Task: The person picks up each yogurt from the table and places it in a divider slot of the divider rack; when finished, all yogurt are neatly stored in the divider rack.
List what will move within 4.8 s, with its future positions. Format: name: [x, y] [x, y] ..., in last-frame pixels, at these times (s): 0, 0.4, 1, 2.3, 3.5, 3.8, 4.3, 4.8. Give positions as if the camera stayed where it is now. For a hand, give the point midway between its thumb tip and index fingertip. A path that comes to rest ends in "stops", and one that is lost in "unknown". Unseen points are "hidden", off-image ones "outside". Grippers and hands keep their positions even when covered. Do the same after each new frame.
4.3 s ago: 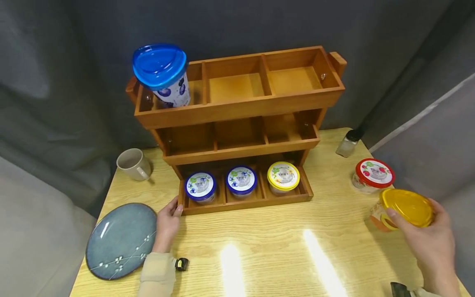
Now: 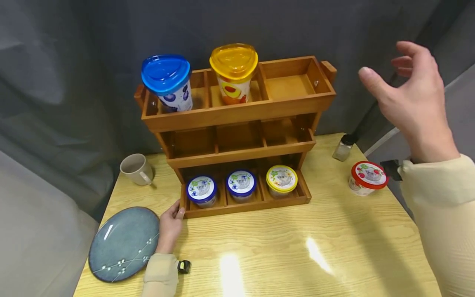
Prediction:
strawberry yogurt cup with red lid: [367, 178] [367, 178] [367, 178] [364, 179] [346, 208] [338, 214] [338, 211] [344, 187]
right hand: [385, 63] [397, 132] [391, 182] [372, 178] [355, 203] [347, 210] [346, 208] [355, 186]

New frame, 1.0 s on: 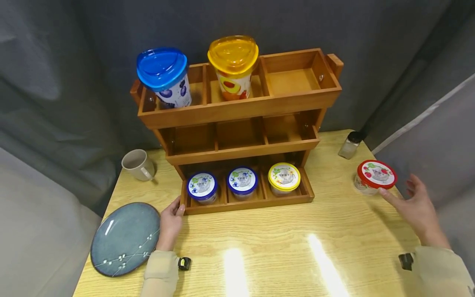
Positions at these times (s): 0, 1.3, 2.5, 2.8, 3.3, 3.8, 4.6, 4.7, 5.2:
strawberry yogurt cup with red lid: [374, 177] [371, 179] [350, 210] [341, 216] [341, 214] [348, 190] [358, 55] [350, 44] [313, 39]
right hand: [400, 182] [380, 177] [361, 205] [351, 212] [351, 210] [360, 188] [378, 54] [370, 43] [328, 35]

